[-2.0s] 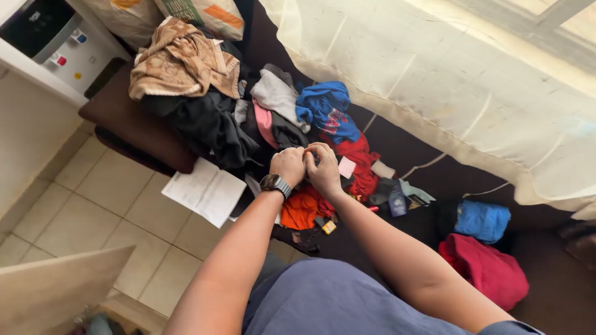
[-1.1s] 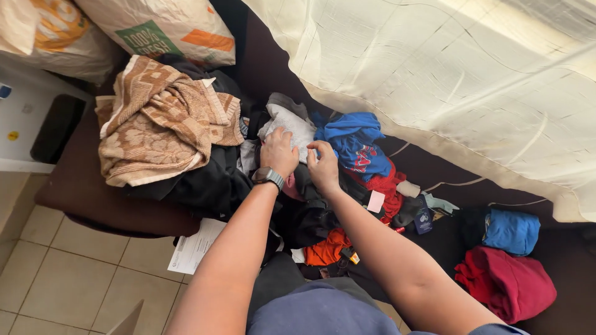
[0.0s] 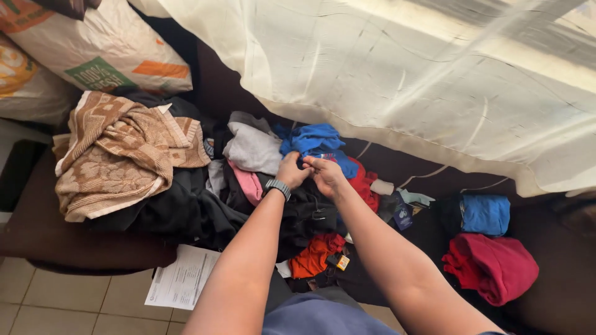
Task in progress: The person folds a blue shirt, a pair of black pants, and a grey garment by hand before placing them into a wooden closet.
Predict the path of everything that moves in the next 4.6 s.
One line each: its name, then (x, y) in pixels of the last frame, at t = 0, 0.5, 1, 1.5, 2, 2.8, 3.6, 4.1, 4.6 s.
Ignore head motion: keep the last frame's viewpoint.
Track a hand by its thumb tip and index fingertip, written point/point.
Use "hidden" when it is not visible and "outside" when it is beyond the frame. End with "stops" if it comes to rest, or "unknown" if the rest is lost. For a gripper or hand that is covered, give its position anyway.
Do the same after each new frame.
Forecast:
blue shirt with red lettering: (319, 147) (361, 215) (438, 257) (489, 290) (546, 308) (567, 315) (533, 280) (514, 276) (565, 326)
left hand: (312, 169)/(300, 152) (351, 164)/(347, 157) (418, 186)/(416, 183) (505, 278)/(510, 231) (560, 237)/(541, 232) (524, 208)/(543, 220) (530, 203)/(525, 217) (476, 199)/(463, 184) (510, 266)/(515, 255)
right hand: (311, 159)/(306, 158) (378, 168)/(365, 157) (437, 238)/(429, 210) (513, 241)/(508, 231) (553, 269)/(550, 245) (580, 301)/outside (523, 259)/(518, 250) (532, 240)/(511, 242) (570, 304)/(551, 291)

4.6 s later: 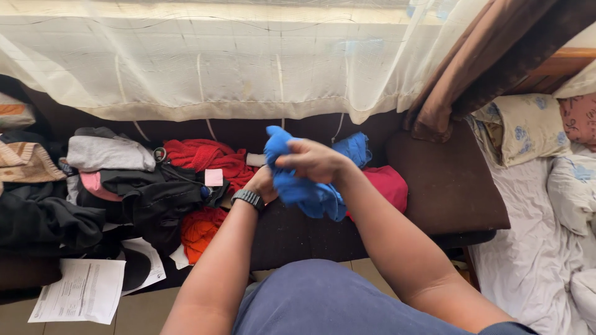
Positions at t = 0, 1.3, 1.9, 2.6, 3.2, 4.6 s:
blue shirt with red lettering: (303, 184) (261, 160) (282, 174) (289, 172) (285, 183) (292, 190)
left hand: (293, 165)/(300, 156) (265, 143)/(263, 132) (273, 170)/(273, 178) (282, 143)/(287, 142) (289, 147)/(271, 146) (298, 166)/(291, 156)
right hand: (280, 162)/(274, 159) (296, 201)/(295, 193) (322, 136)/(295, 144) (288, 161)/(288, 152) (310, 129)/(299, 132) (307, 137)/(301, 139)

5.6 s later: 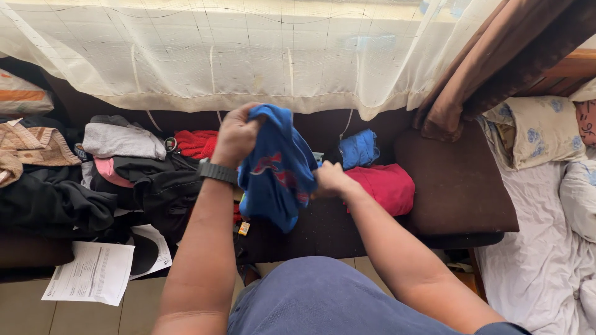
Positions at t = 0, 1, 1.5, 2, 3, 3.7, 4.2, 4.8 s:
blue shirt with red lettering: (277, 167) (267, 162) (293, 180) (280, 151) (286, 163) (293, 179) (298, 174) (290, 173)
left hand: (270, 116)/(276, 112) (197, 104)/(198, 108) (301, 148)/(283, 123) (268, 114)/(282, 125) (270, 113)/(280, 115) (316, 159)/(319, 161) (291, 146)/(293, 144) (289, 150)/(292, 145)
right hand: (314, 199)/(312, 184) (322, 169)/(323, 169) (305, 130)/(296, 134) (292, 173)/(296, 165) (288, 176)/(282, 172) (300, 151)/(288, 157) (289, 157)/(280, 159) (278, 158)/(271, 153)

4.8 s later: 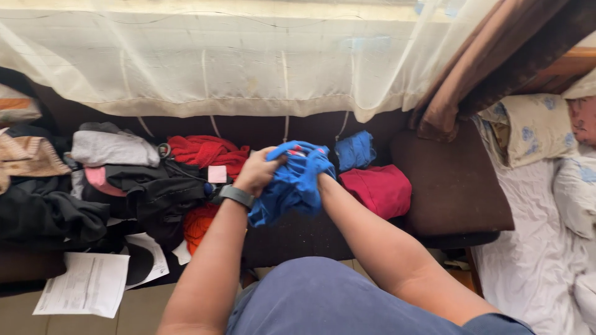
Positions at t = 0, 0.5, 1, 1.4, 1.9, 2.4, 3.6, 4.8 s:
blue shirt with red lettering: (292, 181) (285, 164) (306, 148) (299, 165) (303, 159) (298, 174) (311, 177) (299, 174)
left hand: (292, 159)/(294, 154) (236, 151)/(234, 152) (259, 171)/(253, 169) (290, 142)/(292, 147) (280, 158)/(281, 166) (298, 150)/(305, 147) (314, 166)/(314, 167) (297, 146)/(302, 142)
right hand: (280, 167)/(273, 162) (312, 134)/(304, 132) (340, 104)/(327, 106) (315, 112)/(309, 123) (330, 112)/(327, 118) (305, 127)/(309, 131) (327, 98)/(321, 130) (306, 145)/(301, 148)

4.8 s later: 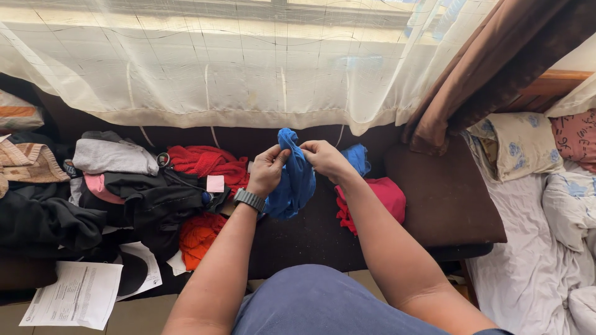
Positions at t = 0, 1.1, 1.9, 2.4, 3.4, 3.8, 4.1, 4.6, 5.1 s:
blue shirt with red lettering: (292, 179) (280, 181) (295, 181) (296, 183) (279, 182) (289, 182) (301, 175) (297, 189) (284, 183)
left hand: (290, 152)/(295, 148) (280, 145)/(280, 166) (294, 161)/(291, 168) (302, 166)/(304, 166) (263, 167)/(265, 165) (297, 154)/(299, 151) (275, 203)/(258, 200) (288, 173)/(285, 161) (256, 184)/(253, 174)
right hand: (299, 152)/(294, 154) (292, 161)/(284, 160) (295, 153)/(304, 141) (299, 146)/(303, 139) (324, 116)/(335, 119) (296, 156)/(300, 154) (339, 110)/(325, 122) (326, 142)/(332, 129) (318, 146)/(320, 142)

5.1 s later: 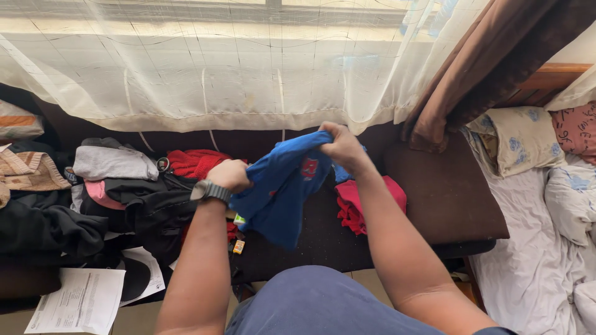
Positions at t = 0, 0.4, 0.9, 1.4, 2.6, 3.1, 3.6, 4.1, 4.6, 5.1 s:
blue shirt with red lettering: (282, 184) (288, 180) (286, 174) (288, 187) (286, 166) (284, 173) (289, 179) (294, 173) (301, 201) (294, 177)
left hand: (254, 186)/(251, 176) (260, 182)/(254, 165) (219, 146)/(217, 152) (286, 159)/(292, 147) (301, 173)/(305, 128) (287, 176)/(280, 138) (286, 157)/(291, 151) (291, 190)/(294, 170) (291, 178)/(303, 173) (278, 157)/(297, 139)
right hand: (315, 146)/(317, 142) (326, 139)/(330, 134) (349, 139)/(352, 139) (295, 161)/(286, 149) (298, 146)/(288, 134) (294, 137)/(284, 132) (303, 156)/(293, 135) (303, 144)/(300, 138) (321, 138)/(292, 156) (324, 156)/(298, 157)

